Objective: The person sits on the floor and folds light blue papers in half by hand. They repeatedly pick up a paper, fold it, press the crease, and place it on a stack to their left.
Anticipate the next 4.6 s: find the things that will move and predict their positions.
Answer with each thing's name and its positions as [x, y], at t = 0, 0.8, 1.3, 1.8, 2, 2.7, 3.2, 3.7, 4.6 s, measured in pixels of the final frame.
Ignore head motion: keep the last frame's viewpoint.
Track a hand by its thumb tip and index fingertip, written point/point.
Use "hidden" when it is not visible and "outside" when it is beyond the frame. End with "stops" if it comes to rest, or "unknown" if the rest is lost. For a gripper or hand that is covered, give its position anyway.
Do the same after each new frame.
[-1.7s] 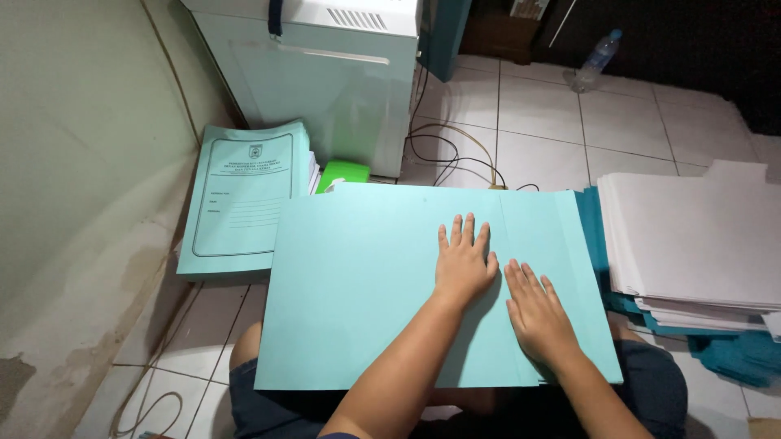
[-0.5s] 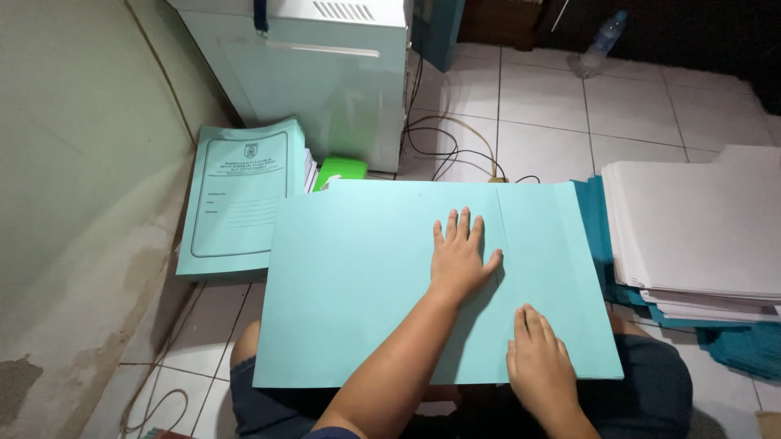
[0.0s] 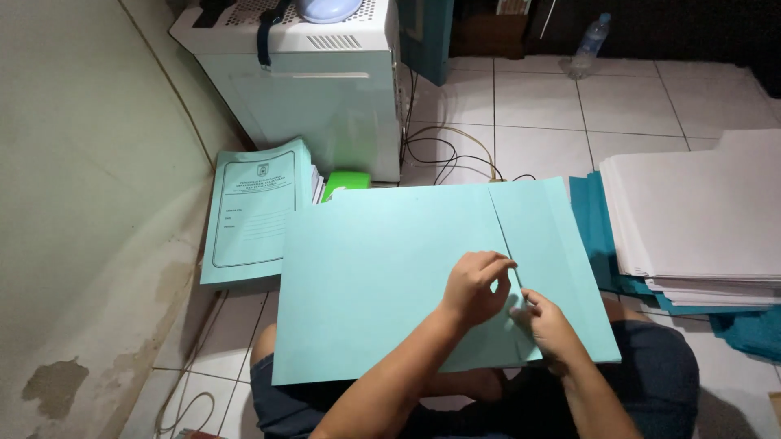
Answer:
light blue paper folder: [400, 283] [438, 263] [421, 274] [425, 279] [424, 283] [429, 282] [433, 282] stops
left hand: [499, 269]/[513, 268] [409, 259]/[406, 270] [370, 284]/[358, 272] [372, 299]/[355, 273] [378, 305]/[354, 271] [459, 223]/[454, 199] [444, 218]/[436, 196] [438, 212]/[428, 193] [381, 208]/[361, 197]
right hand: [510, 306]/[509, 290] [484, 304]/[475, 278] [484, 311]/[499, 283] [497, 312]/[494, 284] [499, 314]/[494, 286] [491, 314]/[485, 279] [455, 219]/[454, 195] [494, 332]/[491, 297] [463, 276]/[467, 247]

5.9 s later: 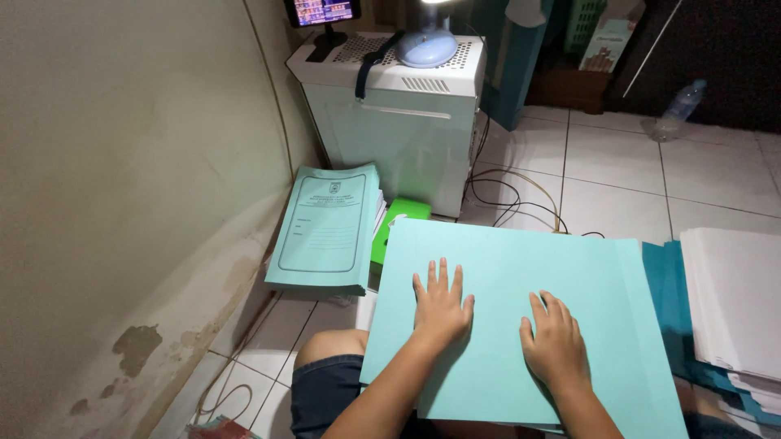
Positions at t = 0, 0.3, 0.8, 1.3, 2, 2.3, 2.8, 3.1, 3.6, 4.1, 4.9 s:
light blue paper folder: [493, 322] [479, 318] [488, 303] [510, 268] [374, 204] [328, 208] [321, 219] [322, 216] [323, 217] [322, 223] [322, 223]
light blue paper folder: hidden hidden hidden [578, 305] [578, 305] [578, 305] [578, 305] [578, 305] [578, 305] [578, 305] [485, 319]
left hand: [471, 296]/[457, 267] [499, 418]/[491, 352] [476, 385]/[476, 375] [443, 360]/[434, 391] [292, 252]/[296, 253] [278, 262]/[279, 264] [269, 269]/[265, 269] [268, 273]/[265, 271] [265, 274]/[265, 271] [260, 268]/[230, 273] [568, 331]/[574, 316]
right hand: [526, 322]/[534, 296] [534, 347]/[557, 321] [566, 332]/[554, 335] [504, 375]/[492, 374] [413, 267]/[415, 261] [373, 239]/[382, 237] [360, 244]/[372, 220] [363, 243]/[371, 220] [367, 248]/[373, 227] [352, 258]/[342, 227] [626, 385]/[676, 368]

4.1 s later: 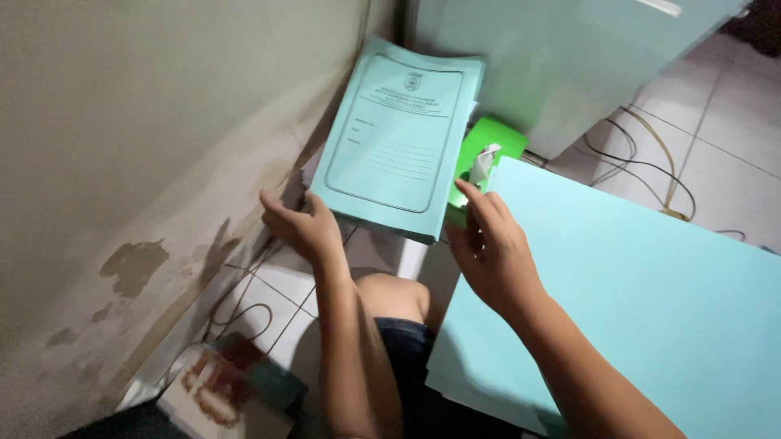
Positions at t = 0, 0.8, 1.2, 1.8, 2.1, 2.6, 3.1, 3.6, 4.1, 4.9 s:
light blue paper folder: [616, 311] [633, 348] [636, 353] [622, 342] [611, 350] [566, 340] [547, 325] [538, 319] [534, 319] [543, 319]
left hand: [304, 195]/[262, 194] [717, 389]/[733, 374] [700, 382]/[727, 374] [466, 274]/[425, 254] [411, 286]/[407, 292] [736, 381]/[753, 349] [690, 332]/[702, 303] [695, 317]/[696, 279] [688, 309]/[687, 272] [688, 306]/[687, 266]
right hand: [456, 228]/[457, 181] outside outside outside/[736, 405] outside/[738, 408] [662, 432]/[685, 403] [670, 384]/[682, 345] [663, 426]/[680, 386] [684, 277]/[693, 245] [689, 346]/[699, 306]

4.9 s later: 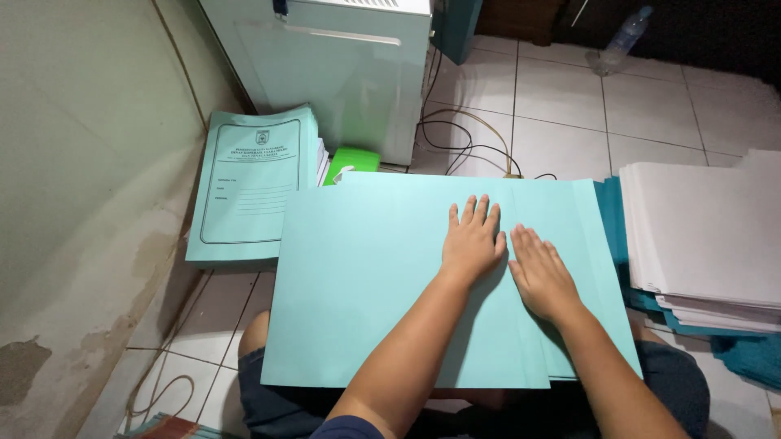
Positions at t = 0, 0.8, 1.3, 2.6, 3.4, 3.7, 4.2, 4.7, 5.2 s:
light blue paper folder: [405, 283] [406, 282] [406, 280] [460, 279] [468, 285] [465, 286] [465, 277] [458, 275] [460, 282]
left hand: [503, 234]/[496, 205] [513, 238]/[496, 204] [511, 243]/[496, 204] [422, 275]/[401, 233] [487, 222]/[480, 197] [483, 221]/[476, 197] [417, 220]/[394, 200] [429, 301]/[400, 270] [425, 192]/[392, 173]
right hand: [513, 263]/[512, 231] [541, 344]/[534, 329] [525, 310]/[518, 295] [510, 326]/[517, 286] [496, 235]/[496, 207] [488, 218]/[489, 192] [507, 287]/[512, 255] [503, 285]/[510, 254] [497, 283]/[505, 250]

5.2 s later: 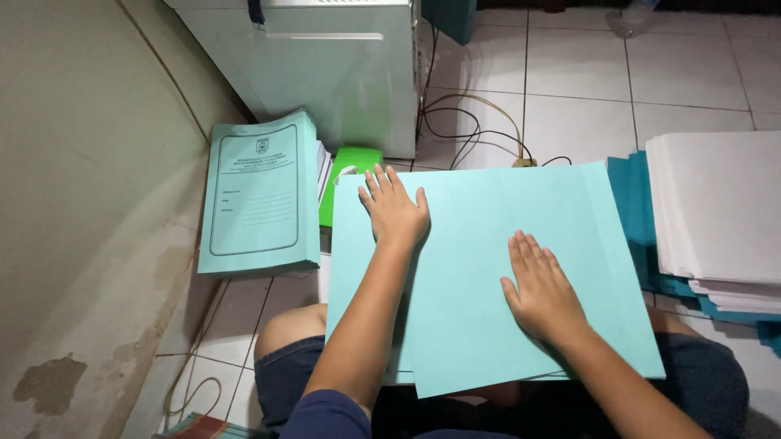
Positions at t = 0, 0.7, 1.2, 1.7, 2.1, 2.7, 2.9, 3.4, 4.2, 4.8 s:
light blue paper folder: [256, 191] [256, 191] [256, 191] [256, 191] [256, 191] [535, 227] [501, 253] [378, 143] [278, 186] [264, 185]
light blue paper folder: [470, 278] [471, 273] [472, 270] [474, 277] [473, 275] [223, 216] [223, 216] hidden hidden hidden
left hand: [423, 190]/[389, 173] [435, 303]/[412, 271] [425, 210]/[389, 188] [502, 369]/[483, 308] [477, 374]/[475, 344] [442, 359]/[434, 385] [368, 307]/[360, 283] [230, 243]/[240, 250] [203, 256]/[208, 254] [208, 245]/[199, 246]
right hand: [503, 280]/[511, 244] [501, 234]/[509, 206] [522, 325]/[535, 283] [522, 314]/[535, 271] [597, 274]/[536, 270] [528, 327]/[522, 326] [508, 329]/[505, 316] [374, 237]/[390, 250] [304, 211]/[312, 180] [284, 217]/[302, 184]

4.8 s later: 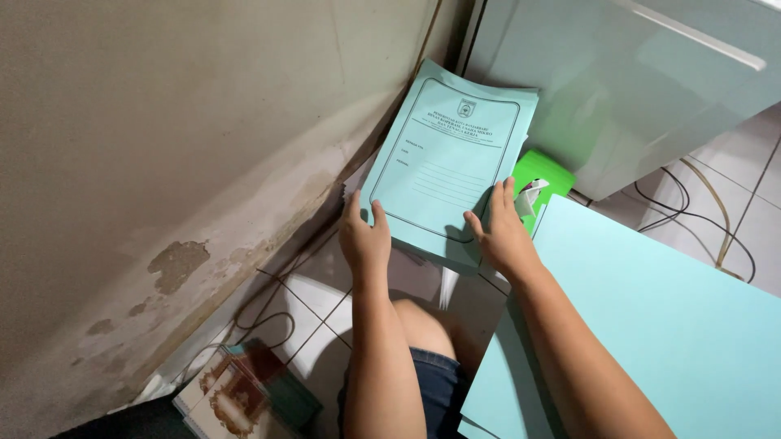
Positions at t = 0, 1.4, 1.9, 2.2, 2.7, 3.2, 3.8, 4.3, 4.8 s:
light blue paper folder: [447, 161] [455, 179] stops
light blue paper folder: [641, 335] [681, 405] [694, 416] [726, 428] [568, 380] [553, 386] [556, 391] [550, 393] [545, 391]
left hand: [373, 202]/[357, 195] [559, 342]/[505, 285] [541, 331]/[551, 325] [566, 362]/[560, 351] [623, 379]/[630, 349] outside/[720, 387] [742, 428]/[735, 361] [737, 409]/[722, 350] [739, 405]/[724, 348]
right hand: [466, 214]/[498, 186] outside outside outside outside outside outside outside/[725, 424] [720, 436]/[726, 392]

